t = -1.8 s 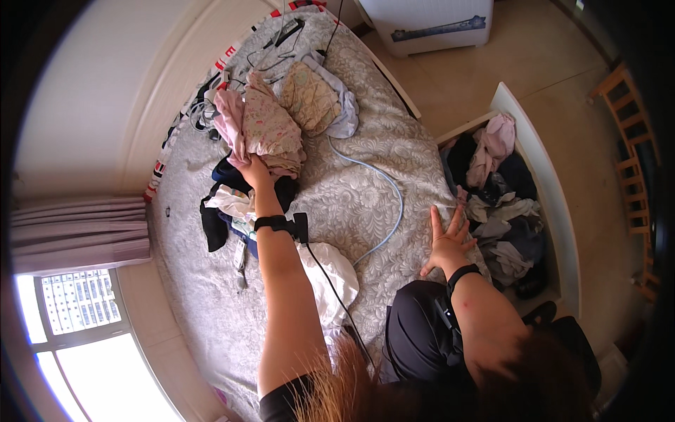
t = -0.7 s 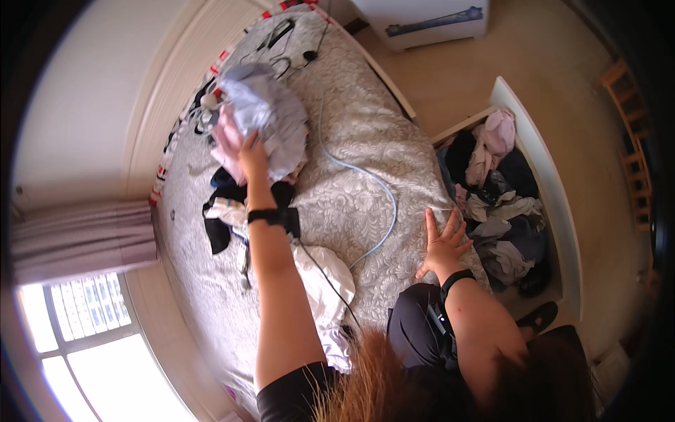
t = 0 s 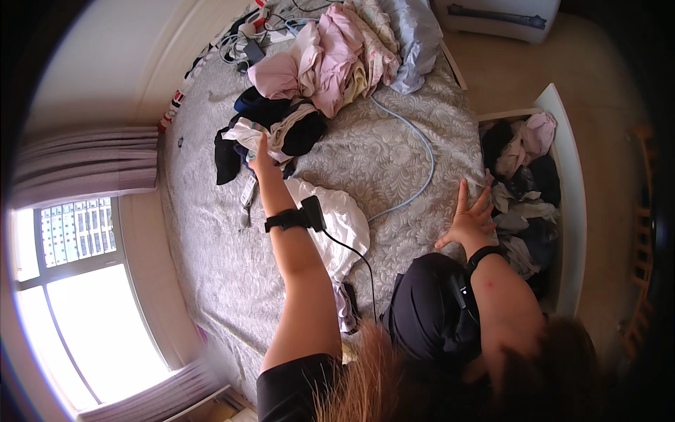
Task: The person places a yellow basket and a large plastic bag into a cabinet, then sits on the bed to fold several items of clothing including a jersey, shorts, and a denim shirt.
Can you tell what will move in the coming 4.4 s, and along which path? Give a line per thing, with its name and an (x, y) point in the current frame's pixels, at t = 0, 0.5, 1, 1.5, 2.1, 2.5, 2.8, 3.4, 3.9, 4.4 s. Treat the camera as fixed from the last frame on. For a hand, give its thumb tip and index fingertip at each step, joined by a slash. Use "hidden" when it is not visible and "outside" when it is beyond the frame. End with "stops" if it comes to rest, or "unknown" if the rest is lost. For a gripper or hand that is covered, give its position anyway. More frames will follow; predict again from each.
bunch of black and white clothes: (269, 121) (274, 77) (286, 64) (293, 104) stops
navy satin garment with lace: (538, 179) (538, 179) (538, 179) (538, 179) (537, 217) (613, 265) (603, 305) (467, 394) (431, 357) (453, 344)
left hand: (261, 143)/(251, 151) (304, 86)/(298, 87) (349, 73)/(331, 59) (481, 205)/(452, 146) (483, 208)/(455, 146) (538, 297)/(541, 219) outside outside (371, 398)/(373, 377) (448, 354)/(450, 330)
right hand: (437, 254)/(463, 188) (438, 254)/(466, 186) (439, 253)/(466, 187) (450, 252)/(464, 201) (533, 241)/(537, 225) unknown

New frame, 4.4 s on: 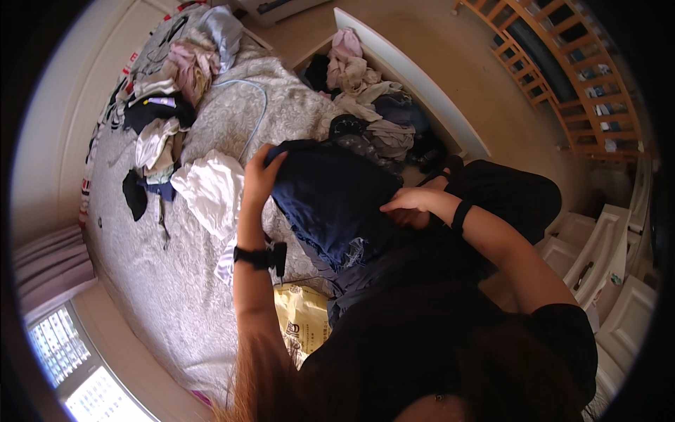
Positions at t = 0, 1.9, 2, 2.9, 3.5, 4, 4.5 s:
navy satin garment with lace: (332, 200) (293, 201) (291, 199) (284, 204) (185, 124) (235, 128) (235, 128)
cream printed pants: (356, 76) (356, 76) (356, 76) (356, 76) (356, 76) (356, 76) (317, 48)
left hand: (290, 171)/(280, 159) (277, 259)/(273, 266) (275, 259)/(269, 264) (209, 268)/(198, 255) (159, 172)/(152, 169) (243, 144)/(224, 137) (276, 118)/(240, 109)
right hand: (378, 214)/(386, 223) (333, 164)/(338, 159) (331, 160)/(336, 153) (256, 210)/(242, 196) (180, 131)/(179, 107) (300, 116)/(299, 116) (315, 78)/(315, 73)

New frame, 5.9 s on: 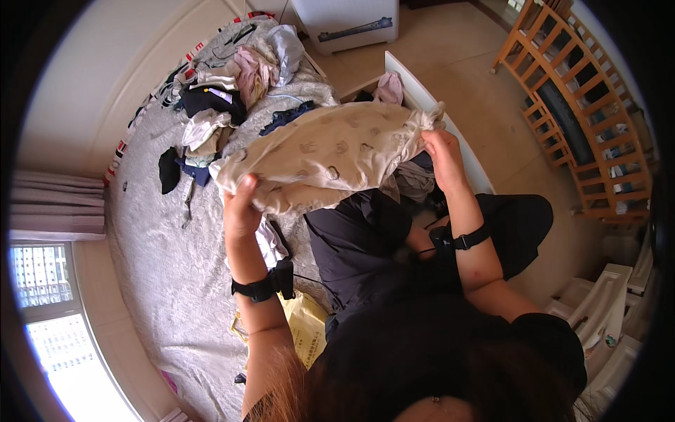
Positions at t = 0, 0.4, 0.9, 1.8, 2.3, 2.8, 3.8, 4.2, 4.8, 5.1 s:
cream printed pants: (327, 156) (353, 175) (352, 146) outside (308, 89) (334, 179) (291, 200) (275, 209) (180, 245) (196, 235)
left hand: (241, 187)/(247, 166) (248, 215)/(254, 208) (316, 123)/(341, 116) unknown
right hand: (421, 139)/(425, 154) (437, 157)/(437, 172) (345, 136)/(375, 110) unknown

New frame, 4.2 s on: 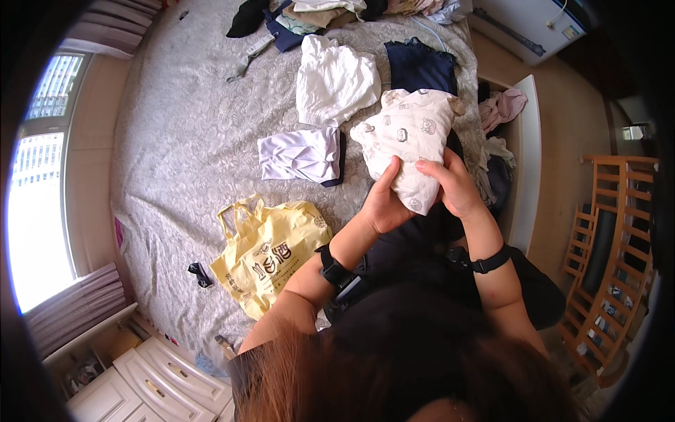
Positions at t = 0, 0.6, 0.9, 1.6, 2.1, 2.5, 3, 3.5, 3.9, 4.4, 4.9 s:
cream printed pants: (406, 142) (236, 101) (256, 99) (266, 108) stops
small white garment: hidden hidden hidden (532, 143) (511, 133) (537, 142) (557, 219) hidden hidden hidden hidden
folded gray-purple and blue garments: hidden hidden hidden (510, 173) (510, 173) (510, 173) (510, 173) (510, 173) (513, 161) (605, 163) (509, 175)
left hand: (385, 162)/(415, 161) (200, 114)/(200, 112) (251, 116)/(235, 104) (503, 153)/(497, 132) (511, 149)/(501, 108) (508, 153)/(496, 110) (511, 162)/(502, 117) (510, 148)/(498, 108) (511, 147)/(498, 107) (540, 133)/(532, 134) (497, 176)/(495, 152)
right hand: (415, 170)/(406, 155) (400, 168)/(396, 162) (430, 161)/(424, 162) (522, 151)/(514, 152) (498, 147)/(505, 143) (543, 153)/(539, 154) (551, 206)/(548, 202) (520, 159)/(527, 153) (527, 163)/(522, 164) (593, 183)/(592, 181) (532, 255)/(530, 232)

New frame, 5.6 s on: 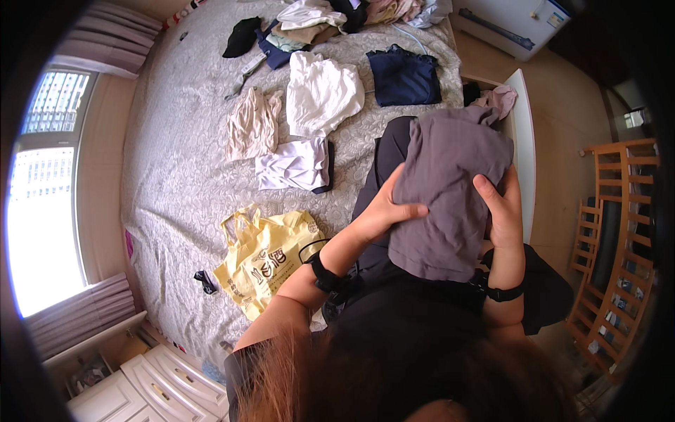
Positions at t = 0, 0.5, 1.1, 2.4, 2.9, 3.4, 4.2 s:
folded gray-purple and blue garments: (448, 195) (416, 175) (254, 171) (277, 171) stops
pale mint-white shirt: (494, 151) (494, 151) (494, 151) (494, 151) (490, 143) (482, 167) (487, 98)
left hand: (424, 222)/(420, 172) (372, 206)/(360, 158) (221, 214)/(222, 198) (456, 136)/(447, 115) (462, 102)/(460, 101) (459, 109)/(456, 109) (518, 134)/(521, 108)
right hand: (472, 183)/(478, 154) (428, 193)/(433, 165) (372, 158)/(361, 153) (500, 159)/(499, 161) (510, 138)/(509, 127) (496, 168)/(500, 172) (572, 167)/(577, 156)

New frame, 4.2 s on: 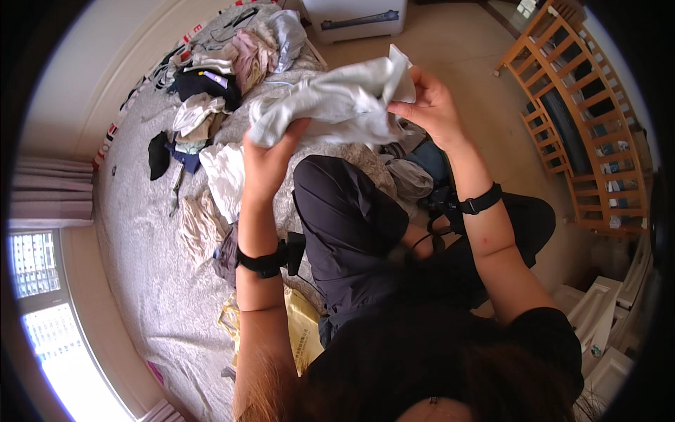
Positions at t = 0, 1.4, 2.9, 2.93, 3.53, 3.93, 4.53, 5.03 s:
pale mint-white shirt: (332, 105) (182, 250) hidden hidden hidden hidden (250, 235) (250, 235)
light gray shirt with dark trim: (409, 177) (409, 177) (409, 177) (409, 177) (388, 162) (388, 126) (248, 198) (233, 253)
left hand: (307, 139)/(300, 116) (196, 292)/(188, 275) (336, 122)/(335, 123) (337, 120)/(337, 122) (333, 124)/(335, 128) (332, 134)/(327, 139) (207, 223)/(223, 204) (234, 258)/(215, 257)
right hand: (384, 116)/(390, 101) (181, 236)/(178, 219) (404, 128)/(411, 120) (405, 127)/(412, 117) (396, 148)/(394, 144) (388, 118)/(386, 120) (256, 205)/(259, 202) (298, 171)/(292, 173)

